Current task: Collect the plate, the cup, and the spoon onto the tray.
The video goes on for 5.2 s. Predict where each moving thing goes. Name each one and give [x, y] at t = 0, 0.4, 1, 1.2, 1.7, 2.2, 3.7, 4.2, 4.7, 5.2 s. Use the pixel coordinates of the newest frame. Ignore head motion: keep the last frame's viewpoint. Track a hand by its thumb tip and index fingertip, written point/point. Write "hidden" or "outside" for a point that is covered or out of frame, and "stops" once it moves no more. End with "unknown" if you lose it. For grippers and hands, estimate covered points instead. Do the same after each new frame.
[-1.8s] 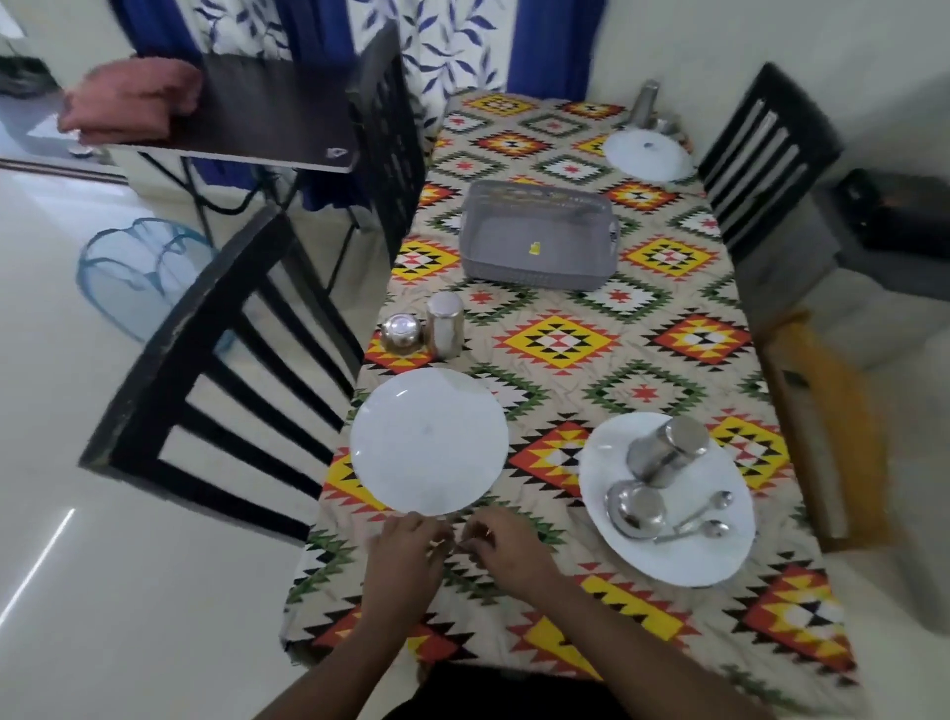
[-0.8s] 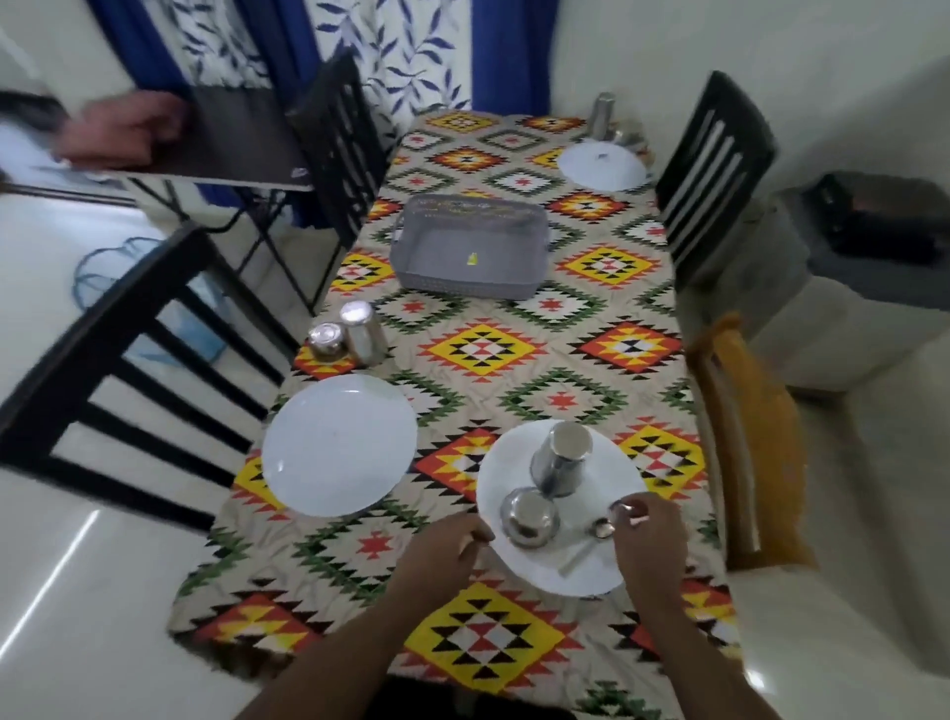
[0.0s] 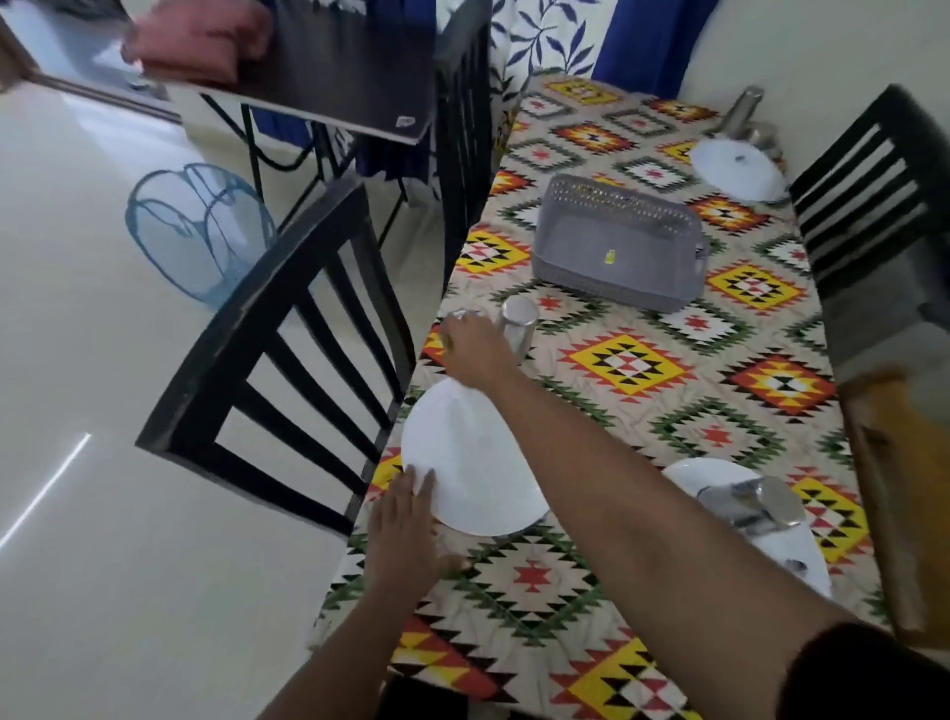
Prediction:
steel cup: [754, 506] [754, 506] [754, 506] [754, 506] [754, 506] [754, 506] [754, 506] [754, 506] [760, 511] [836, 442]
steel cup: [517, 327] [517, 327] [517, 327] [517, 327] [517, 327] [517, 327] [801, 503] [780, 492] outside outside
small steel bowl: [456, 322] [450, 334] [658, 583] [803, 591] [698, 562] hidden [709, 570] stops
left hand: [475, 558]/[426, 473] [471, 560]/[426, 473] [496, 554]/[506, 474] [635, 617]/[632, 523] [653, 654]/[633, 542] [535, 582]/[490, 494] [551, 595]/[542, 530] [548, 598]/[549, 531] [803, 563]/[784, 456] [877, 448]/[855, 382]
right hand: [450, 353]/[446, 336] [450, 339]/[445, 314] [654, 619]/[678, 557] [808, 631]/[837, 575] [703, 587]/[710, 532] [608, 487]/[610, 462] [809, 519]/[836, 476] [785, 511]/[810, 469] outside outside

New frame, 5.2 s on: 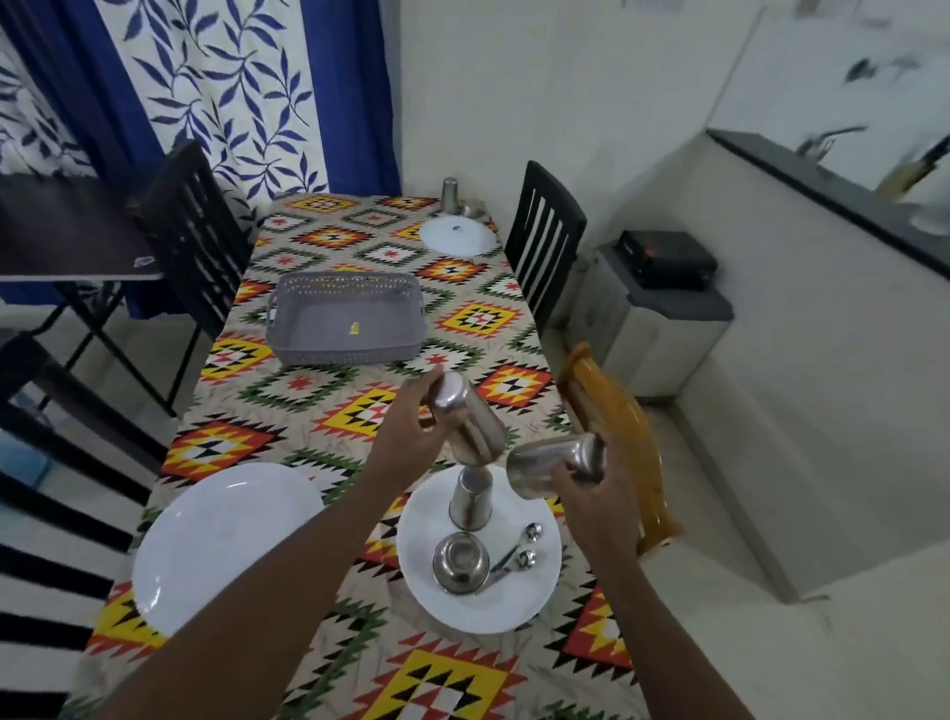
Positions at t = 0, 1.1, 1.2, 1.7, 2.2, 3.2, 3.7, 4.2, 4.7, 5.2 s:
white plate: [223, 546] [223, 546] [223, 546] [223, 546] [234, 546] [224, 510] [276, 558] [280, 596] stops
steel cup: [468, 417] [481, 477] [480, 490] [470, 494] stops
left hand: [462, 411]/[443, 370] [492, 482]/[476, 430] [489, 494]/[477, 442] [408, 495]/[384, 462] [169, 556]/[141, 554] [170, 501]/[162, 486] [213, 614]/[220, 602] [210, 716]/[252, 666] [379, 527]/[376, 527] [397, 535]/[400, 523]
right hand: [557, 463]/[585, 431] [476, 535]/[524, 459] [483, 534]/[527, 457] [486, 487]/[481, 447] [287, 553]/[309, 524] [321, 470]/[299, 511] [354, 551]/[362, 553] [376, 614]/[391, 630] [551, 571]/[553, 576] [544, 575]/[545, 581]

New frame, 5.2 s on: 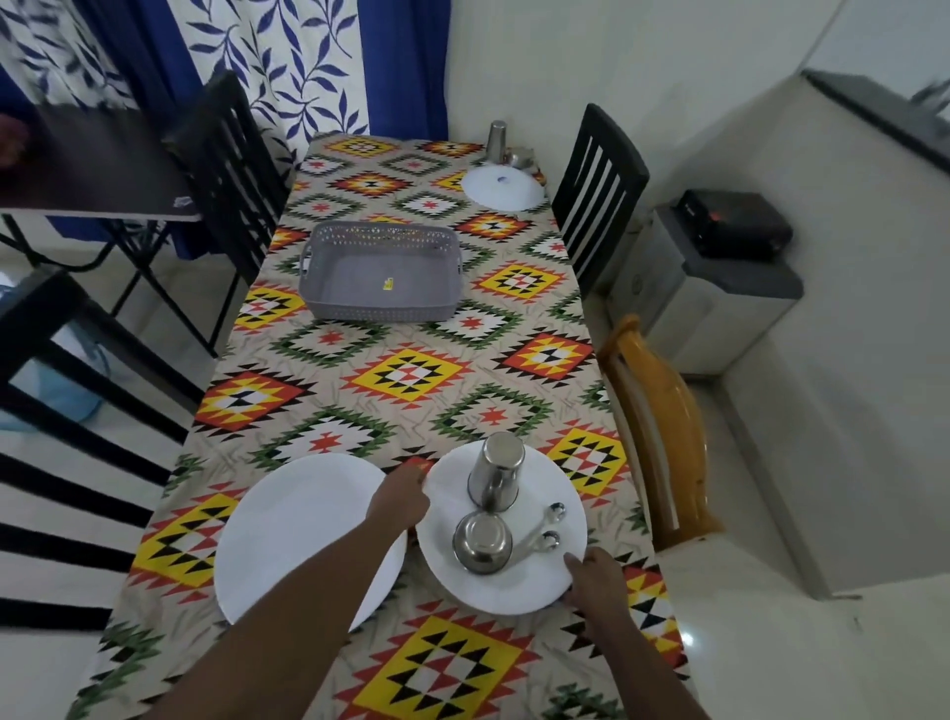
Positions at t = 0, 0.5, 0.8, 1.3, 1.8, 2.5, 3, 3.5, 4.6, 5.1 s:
white plate: [502, 527] [402, 543] [323, 556] [310, 552] [309, 553] [310, 552] [415, 545] [622, 520] [676, 307] [628, 263]
steel cup: [497, 471] [383, 483] [296, 504] [279, 502] [284, 501] [290, 500] [392, 483] [586, 453] [645, 271] [599, 236]
small steel bowl: [482, 542] [382, 566] [312, 582] [294, 579] [295, 576] [298, 578] [403, 569] [614, 540] [676, 322] [629, 277]
steel spoon: [542, 524] [444, 523] [372, 527] [356, 525] [356, 525] [360, 527] [465, 523] [664, 490] [695, 281] [641, 238]
steel spoon: [531, 549] [440, 554] [370, 557] [354, 555] [352, 554] [357, 555] [462, 550] [669, 520] [701, 295] [648, 251]
left hand: [421, 502]/[425, 490] [299, 540]/[301, 528] [219, 580]/[231, 570] [210, 570]/[209, 580] [206, 567]/[208, 575] [233, 546]/[230, 553] [333, 532]/[334, 528] [549, 511]/[531, 511] [625, 327]/[622, 332] [589, 283]/[588, 285]
right hand: [568, 558]/[569, 564] [472, 553]/[473, 559] [404, 549]/[416, 563] [397, 551]/[399, 559] [397, 548]/[399, 554] [375, 543]/[394, 545] [491, 547]/[496, 551] [704, 513]/[707, 515] [716, 283]/[725, 280] [653, 242]/[660, 238]

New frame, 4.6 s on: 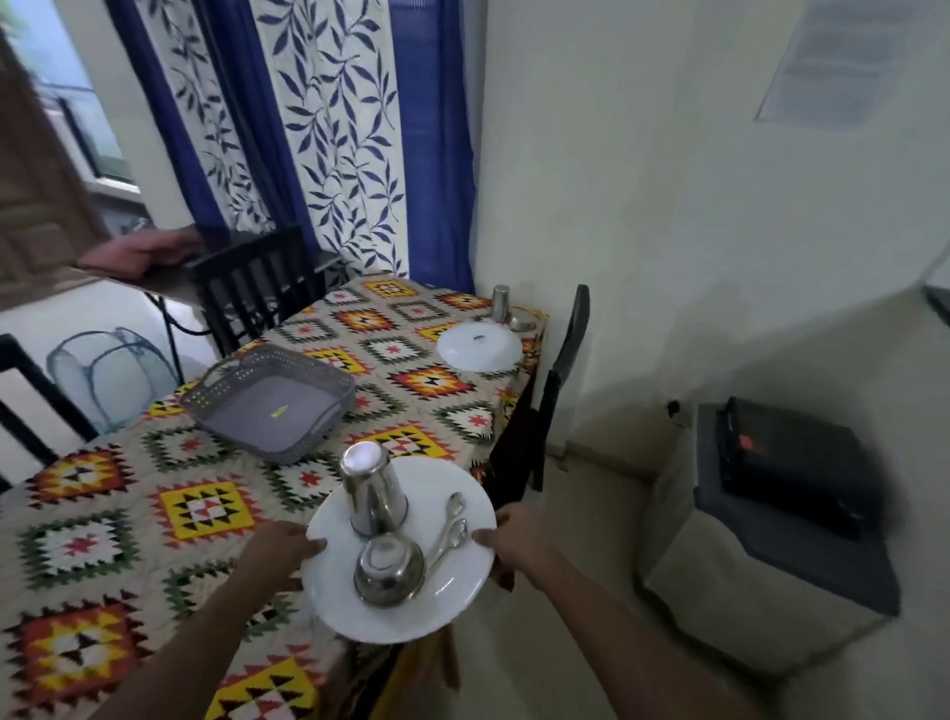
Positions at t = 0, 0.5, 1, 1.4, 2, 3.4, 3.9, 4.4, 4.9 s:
white plate: [399, 548] [440, 467] [432, 413] [424, 414] [421, 416] [420, 420] [420, 421] [419, 410] [420, 412]
steel cup: [374, 487] [410, 426] [409, 389] [399, 398] [391, 406] [393, 409] [396, 409] stops
small steel bowl: [389, 569] [435, 484] [432, 426] stops
steel spoon: [448, 523] [473, 444] [455, 393] [440, 392] [432, 397] [433, 397] [433, 395] [428, 384] [429, 387]
steel spoon: [447, 546] [476, 462] [460, 407] [449, 403] [443, 407] [444, 407] [442, 407] [436, 396] [435, 400]
steel spoon: hidden hidden [465, 378] [465, 378] hidden [459, 389] [447, 408] [442, 395] [441, 398]
left hand: [325, 548]/[321, 552] [376, 475]/[372, 477] [385, 421]/[381, 422] [388, 424]/[384, 428] [391, 429]/[384, 432] [385, 438]/[375, 446] [386, 439]/[377, 451] [386, 427]/[380, 435] [385, 435]/[375, 440]
right hand: [479, 537]/[485, 539] [496, 451]/[503, 450] [475, 397]/[481, 397] [463, 390]/[466, 391] [455, 383]/[454, 384] [460, 382]/[462, 374] [454, 393]/[452, 387] [456, 397]/[448, 393] [449, 396]/[444, 393]

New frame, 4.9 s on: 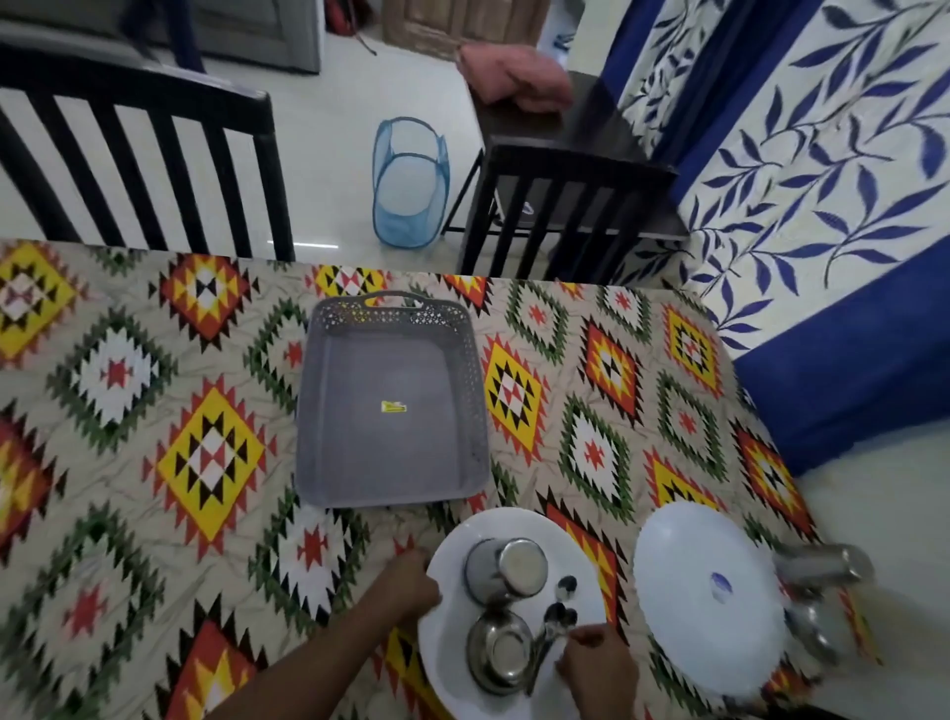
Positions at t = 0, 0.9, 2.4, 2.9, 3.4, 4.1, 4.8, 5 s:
white plate: [512, 616] [491, 613] [511, 610] [495, 608] [496, 611] [508, 617] [524, 644] [524, 644]
steel cup: [505, 572] [466, 549] [494, 543] [477, 540] [474, 542] [485, 557] [512, 568] [517, 577]
steel cup: [824, 566] [824, 566] [824, 566] [810, 557] [813, 538] [523, 537] [569, 508] [601, 507]
small steel bowl: [500, 650] [478, 638] hidden hidden hidden hidden hidden hidden
small steel bowl: [821, 628] hidden [510, 663] [480, 631] [479, 635] [491, 637] [500, 653] [500, 653]
steel spoon: [561, 598] [532, 583] [559, 578] [543, 577] [542, 579] [554, 592] [568, 607] [568, 607]
steel spoon: [546, 631] [516, 618] hidden [527, 610] [525, 614] [538, 620] [554, 644] [554, 644]
steel spoon: [557, 635] [528, 624] hidden [538, 620] [536, 621] [548, 626] [561, 646] [561, 646]
left hand: [439, 592]/[433, 566] [429, 616]/[412, 645] [433, 614]/[414, 614] [428, 614]/[407, 612] [431, 620]/[399, 618] [439, 620]/[421, 619] [558, 620]/[518, 539] [555, 616]/[532, 550]
right hand: [569, 652]/[567, 640] [855, 623]/[856, 622] [519, 687]/[535, 637] [853, 563]/[880, 561] [858, 562]/[880, 565] [553, 602]/[560, 537] [625, 578]/[647, 517] [658, 569]/[689, 526]

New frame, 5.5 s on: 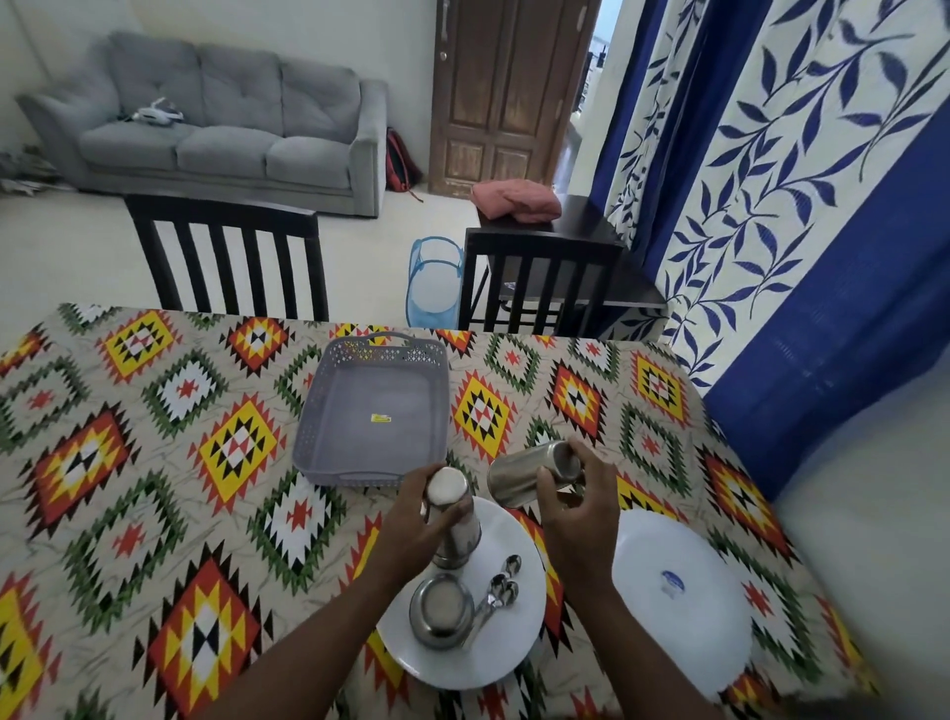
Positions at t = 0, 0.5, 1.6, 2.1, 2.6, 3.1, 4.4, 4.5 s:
white plate with blue label: [675, 598] [675, 598] [675, 598] [675, 598] [675, 598] [675, 598] [683, 575] [689, 555]
steel cup: [451, 511] [421, 463] [460, 486] [461, 515] stops
left hand: [468, 502]/[446, 468] [401, 446]/[387, 423] [482, 486]/[459, 439] [467, 506]/[449, 458] [390, 529]/[378, 562] [389, 558]/[389, 553] [620, 545]/[600, 559] [629, 511]/[621, 549]
right hand: [545, 474]/[567, 444] [531, 486]/[547, 452] [448, 528]/[491, 465] [492, 561]/[514, 488] [546, 592]/[552, 592] [612, 596]/[603, 605] [741, 566]/[750, 565] [739, 549]/[754, 548]

